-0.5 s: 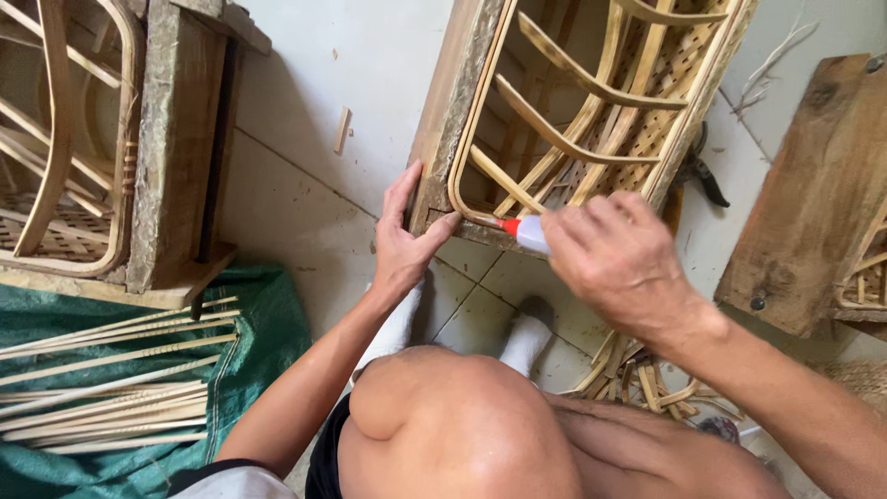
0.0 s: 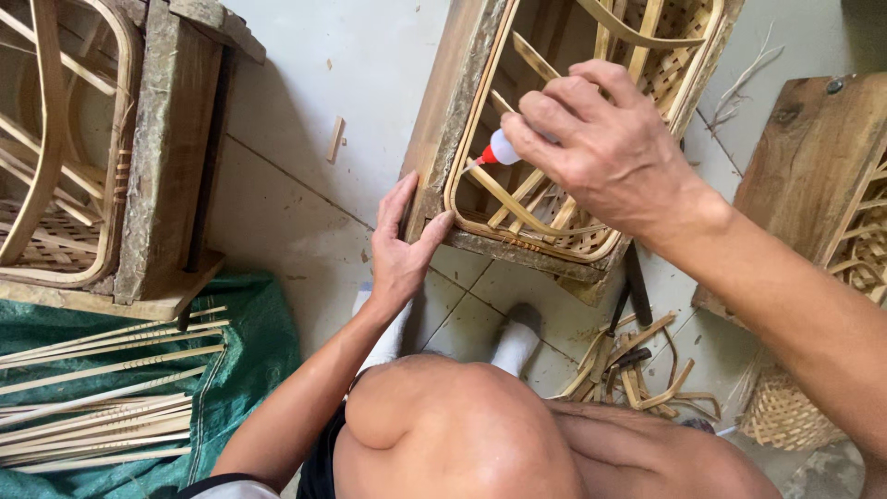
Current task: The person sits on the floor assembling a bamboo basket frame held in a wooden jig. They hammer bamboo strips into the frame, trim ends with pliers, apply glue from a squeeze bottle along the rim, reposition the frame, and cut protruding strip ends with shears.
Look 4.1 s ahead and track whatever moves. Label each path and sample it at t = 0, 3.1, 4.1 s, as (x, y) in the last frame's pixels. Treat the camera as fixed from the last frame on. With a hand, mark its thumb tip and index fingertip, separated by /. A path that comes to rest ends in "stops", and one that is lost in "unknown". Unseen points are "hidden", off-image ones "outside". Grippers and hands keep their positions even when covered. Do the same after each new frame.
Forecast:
glue squeeze bottle with red cap: (500, 148) hidden (618, 276)
wooden jig with bamboo basket: (568, 118) (586, 101) (586, 101)
left hand: (447, 219)/(415, 176) (403, 285)/(377, 227) (393, 320)/(392, 291)

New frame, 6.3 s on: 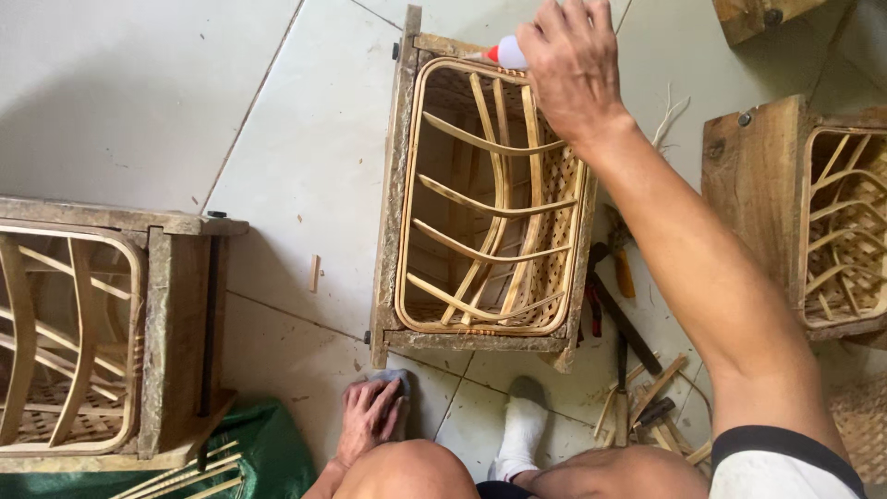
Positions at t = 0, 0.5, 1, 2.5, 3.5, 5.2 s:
glue squeeze bottle with red cap: (507, 53) (558, 156) (559, 476) (625, 306) (615, 319) (367, 196)
wooden jig with bamboo basket: (491, 197) (491, 197) (491, 197) (490, 204) (489, 207) (151, 145)
wooden jig with bamboo basket: (97, 340) (97, 340) hidden outside outside hidden
left hand: (399, 404)/(396, 380) (378, 413)/(378, 393) (360, 395)/(371, 383) outside (404, 193)/(357, 129) (12, 338)/(11, 321)
right hand: (540, 40)/(539, 50) (553, 185)/(566, 161) (544, 480)/(550, 473) (613, 310)/(622, 300) (601, 324)/(609, 310) (370, 210)/(364, 193)

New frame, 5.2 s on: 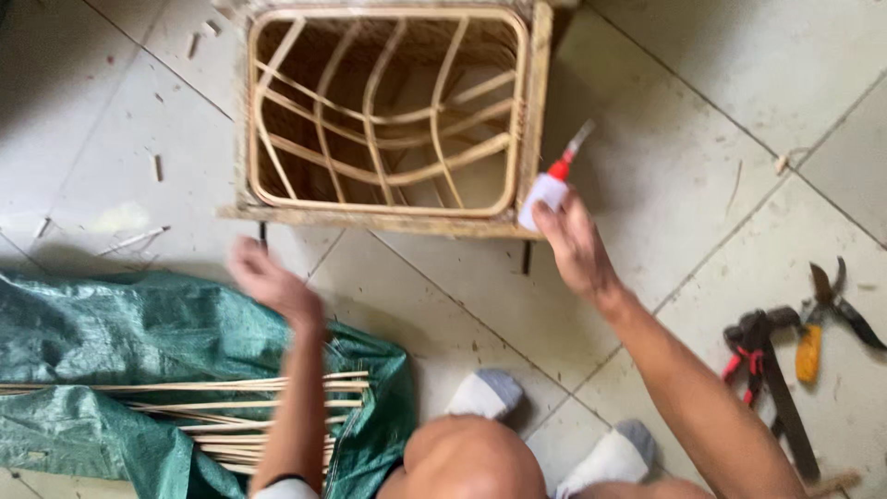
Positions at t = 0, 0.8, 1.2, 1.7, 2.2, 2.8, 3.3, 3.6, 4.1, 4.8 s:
glue squeeze bottle with red cap: (546, 194) outside outside hidden hidden hidden hidden hidden hidden hidden
wooden jig with bamboo basket: (388, 114) hidden hidden (434, 226) stops
wooden jig with five-ribbed woven basket: hidden hidden hidden hidden hidden outside (864, 187) (783, 233) (736, 241) (667, 330)
hammer: (779, 391) (779, 391) (779, 391) (779, 391) (779, 391) (779, 391) (779, 391) (779, 391) (734, 465) outside
red and black pliers: (748, 363) (748, 363) (748, 363) (748, 363) (748, 363) (748, 363) (748, 363) (686, 407) outside outside
left hand: (256, 240)/(255, 226) (512, 385)/(520, 373) (487, 412)/(495, 402) (502, 407)/(508, 394) (559, 382)/(563, 370) (778, 402)/(816, 402) (844, 212)/(851, 167) (701, 266)/(712, 232) (633, 293)/(648, 269) (556, 404)/(581, 384)
right hand: (547, 209)/(542, 189) outside outside outside (806, 470)/(871, 473) (648, 408)/(736, 403) (649, 384)/(706, 381) (629, 400)/(675, 401) (678, 458)/(728, 464) outside

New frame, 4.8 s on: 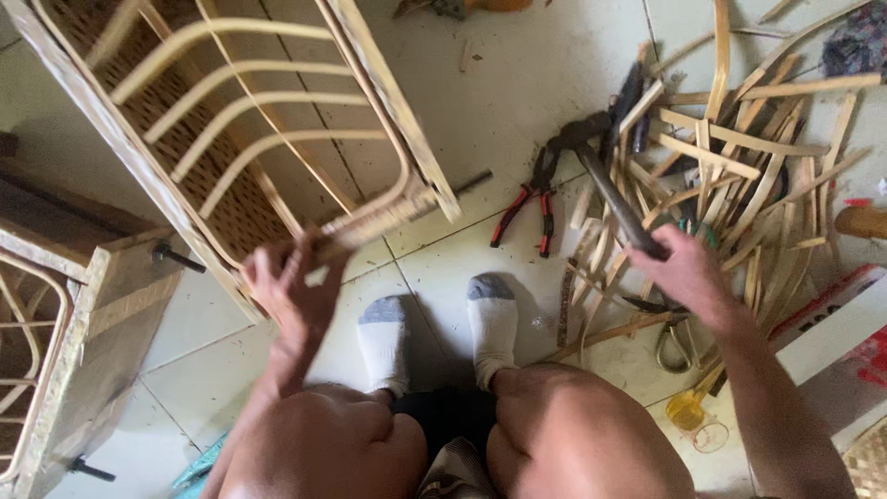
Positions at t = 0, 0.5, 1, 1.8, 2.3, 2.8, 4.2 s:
wooden jig with five-ribbed woven basket: (249, 125) (289, 154) (306, 170) (286, 158) (273, 146) (283, 129) (292, 123)
hammer: (613, 191) (581, 183) (481, 233) (435, 140) (387, 29) (398, 23) hidden
left hand: (349, 254)/(314, 226) (329, 295)/(319, 265) (350, 299)/(349, 275) (340, 308)/(336, 280) (269, 283)/(235, 255) (254, 258)/(229, 231) (244, 226)/(227, 206)
right hand: (632, 254)/(649, 248) (587, 209)/(582, 199) (522, 249)/(529, 243) (457, 133)/(465, 133) (394, 26)/(402, 5) outside (123, 2)/(166, 16)

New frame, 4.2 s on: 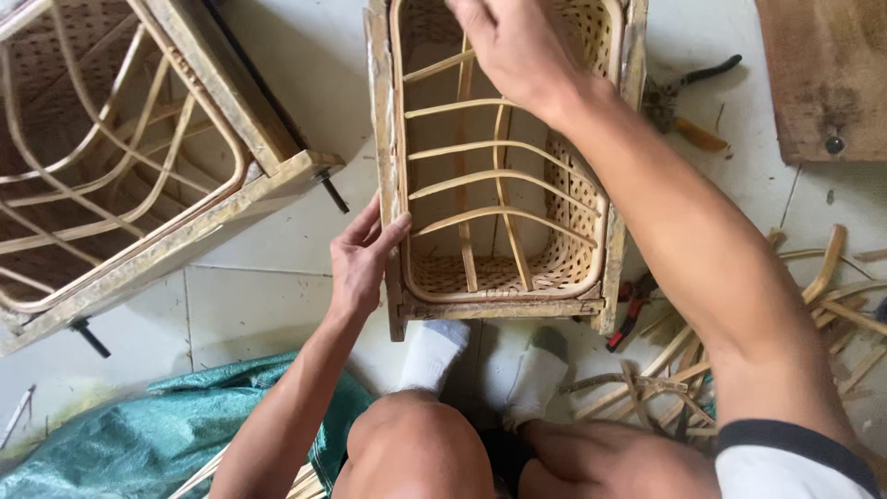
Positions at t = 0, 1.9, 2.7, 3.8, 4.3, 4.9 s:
wooden jig with five-ribbed woven basket: (502, 159) (512, 156) (511, 190) (500, 142) stops
hammer: hidden hidden (537, 342) (685, 199) (700, 110) outside
left hand: (405, 219)/(386, 187) (406, 214)/(390, 182) (406, 298)/(389, 271) (453, 312)/(466, 288) (444, 314)/(458, 292) (434, 324)/(463, 295)

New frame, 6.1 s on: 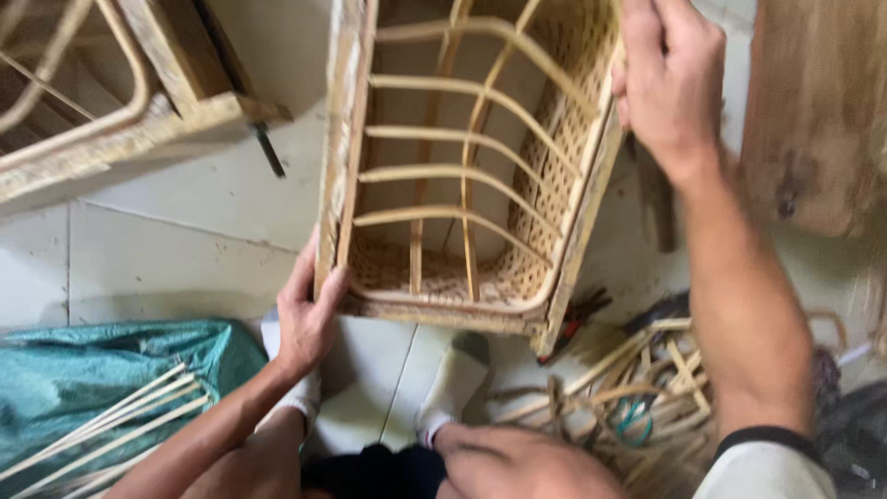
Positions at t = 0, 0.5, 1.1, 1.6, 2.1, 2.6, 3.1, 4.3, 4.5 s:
wooden jig with five-ribbed woven basket: (464, 152) (462, 148) (480, 162) (493, 167) (486, 184) (478, 193) (468, 211) (449, 186) (446, 187)
hammer: (654, 173) (683, 151) (566, 203) (381, 283) (397, 292) (384, 292) (573, 322) (580, 294) (570, 279)
left hand: (341, 272)/(324, 229) (331, 273)/(316, 234) (346, 262)/(332, 217) (366, 317)/(330, 238) (362, 312)/(330, 236) (361, 308)/(328, 239) (364, 328)/(347, 278) (354, 339)/(371, 306) (296, 295)/(303, 270)
right hand: outside/(612, 5) (666, 36)/(656, 32) (483, 68)/(459, 43) (411, 311)/(393, 267) (437, 312)/(421, 273) (423, 326)/(413, 288) (569, 356)/(575, 371) (570, 316)/(584, 304) (559, 304)/(571, 292)

